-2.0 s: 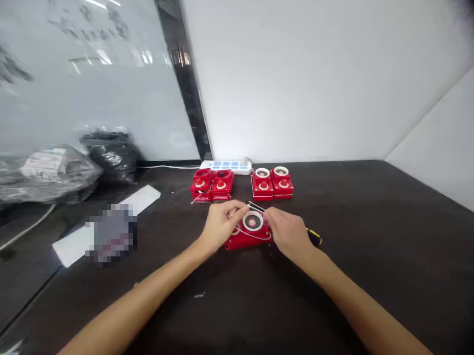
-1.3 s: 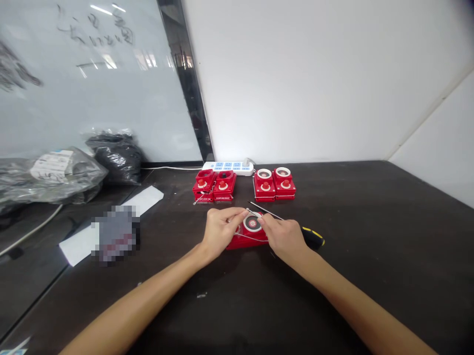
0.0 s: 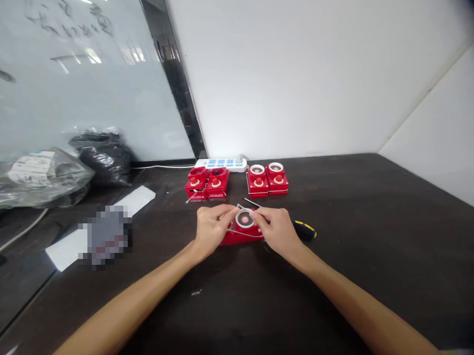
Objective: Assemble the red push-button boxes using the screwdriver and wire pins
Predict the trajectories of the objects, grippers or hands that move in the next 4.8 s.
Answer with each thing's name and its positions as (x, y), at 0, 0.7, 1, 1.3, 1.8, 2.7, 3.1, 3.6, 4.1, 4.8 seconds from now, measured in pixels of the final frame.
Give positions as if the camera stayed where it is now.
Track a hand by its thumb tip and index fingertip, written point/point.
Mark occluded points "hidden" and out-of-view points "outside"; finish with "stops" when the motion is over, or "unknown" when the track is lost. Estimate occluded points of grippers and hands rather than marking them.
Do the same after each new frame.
left hand: (237, 209)/(239, 212) (244, 210)/(245, 210) (245, 209)/(245, 218) (247, 208)/(246, 216) (227, 192)/(223, 205) (235, 199)/(225, 210) (235, 193)/(234, 204) (246, 216)/(252, 203) (239, 217)/(248, 211) (243, 213)/(249, 212)
right hand: (252, 213)/(256, 228) (260, 210)/(258, 213) (258, 216)/(251, 219) (251, 217)/(252, 229) (253, 212)/(257, 225) (245, 215)/(248, 229) (256, 212)/(252, 219) (257, 218)/(248, 216) (256, 220)/(247, 217) (256, 222)/(246, 220)

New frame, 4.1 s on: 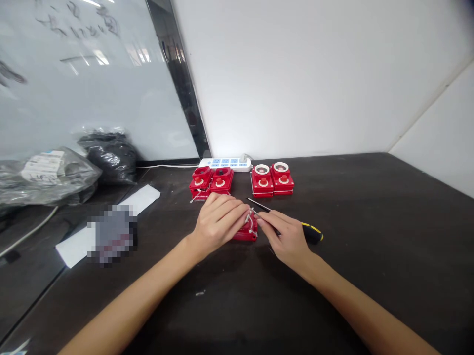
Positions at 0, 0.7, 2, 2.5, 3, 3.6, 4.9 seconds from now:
T-shaped metal pin: (252, 214) (252, 215) (252, 223) (254, 217) hidden hidden (252, 248)
left hand: (244, 218)/(253, 212) (249, 215)/(254, 214) (249, 219)/(249, 222) (253, 216)/(254, 217) (256, 220)/(259, 218) (260, 224)/(263, 223) (261, 221)/(265, 220)
right hand: (262, 222)/(252, 219) (261, 224)/(251, 221) (265, 225)/(256, 228) (265, 221)/(257, 224) (262, 221)/(255, 224) (268, 221)/(263, 221) (268, 219)/(263, 224)

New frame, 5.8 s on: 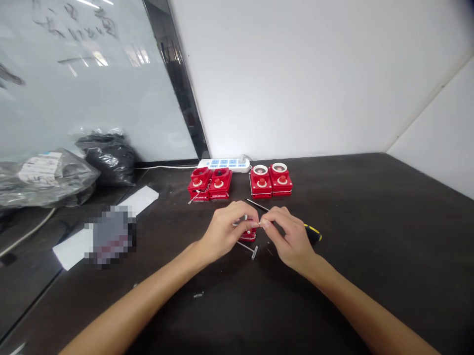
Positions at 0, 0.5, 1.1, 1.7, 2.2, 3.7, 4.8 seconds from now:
red push-button box with white ring: (245, 232) (245, 232) (245, 232) (245, 232) (245, 232) (245, 232) (238, 226)
left hand: (258, 222)/(259, 225) (256, 222)/(258, 225) (255, 223)/(260, 221) (256, 221)/(260, 221) (254, 221)/(259, 225) (252, 219)/(255, 222) (236, 233)/(231, 238)
right hand: (265, 223)/(263, 232) (265, 221)/(264, 230) (263, 221)/(258, 225) (264, 221)/(259, 226) (264, 222)/(262, 230) (266, 219)/(262, 220) (249, 256)/(252, 251)

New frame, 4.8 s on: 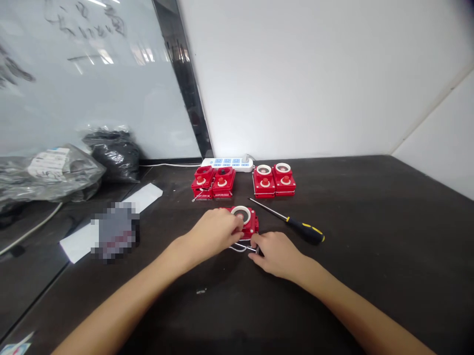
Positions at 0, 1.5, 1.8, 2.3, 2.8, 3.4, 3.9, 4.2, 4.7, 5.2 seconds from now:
red push-button box with white ring: (241, 224) (238, 227) (238, 227) (238, 227) (238, 227) (233, 235) (231, 231) (223, 226) (228, 225) (226, 228)
T-shaped metal pin: (247, 248) (254, 213) (254, 205) (253, 207) (259, 204) (252, 208) (252, 209) hidden hidden hidden
left hand: (239, 231)/(234, 236) (253, 205)/(247, 217) (247, 203)/(238, 215) (254, 210)/(253, 216) (243, 197)/(239, 209) (248, 205)/(241, 218) (256, 215)/(246, 229) (263, 220)/(249, 235) (262, 212)/(250, 228) (247, 198)/(248, 210)
right hand: (252, 255)/(254, 250) (257, 225)/(257, 235) (267, 212)/(262, 216) (262, 212)/(252, 211) (265, 209)/(261, 218) (260, 212)/(256, 220) (259, 212)/(255, 222) (257, 215)/(253, 221) (259, 218)/(250, 216) (276, 199)/(270, 205)

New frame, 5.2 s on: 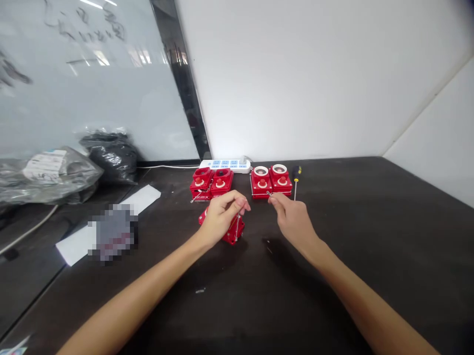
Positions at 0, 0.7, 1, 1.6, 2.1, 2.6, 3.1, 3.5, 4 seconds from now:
black and yellow screwdriver: (296, 181) (296, 181) (296, 181) (293, 185) (294, 211) (295, 218) (279, 199) (286, 218) (285, 223)
left hand: (246, 197)/(247, 210) (226, 234)/(239, 209) (242, 231)/(245, 210) (247, 212)/(232, 209) (247, 212)/(228, 210) (234, 231)/(241, 208) (223, 227)/(242, 216) (223, 226)/(233, 209) (228, 227)/(232, 207)
right hand: (275, 199)/(268, 205) (264, 214)/(267, 226) (263, 213)/(266, 219) (297, 196)/(302, 195) (290, 231)/(295, 233) (299, 216)/(296, 220) (279, 198)/(271, 197) (281, 218)/(278, 222) (282, 225)/(283, 231)

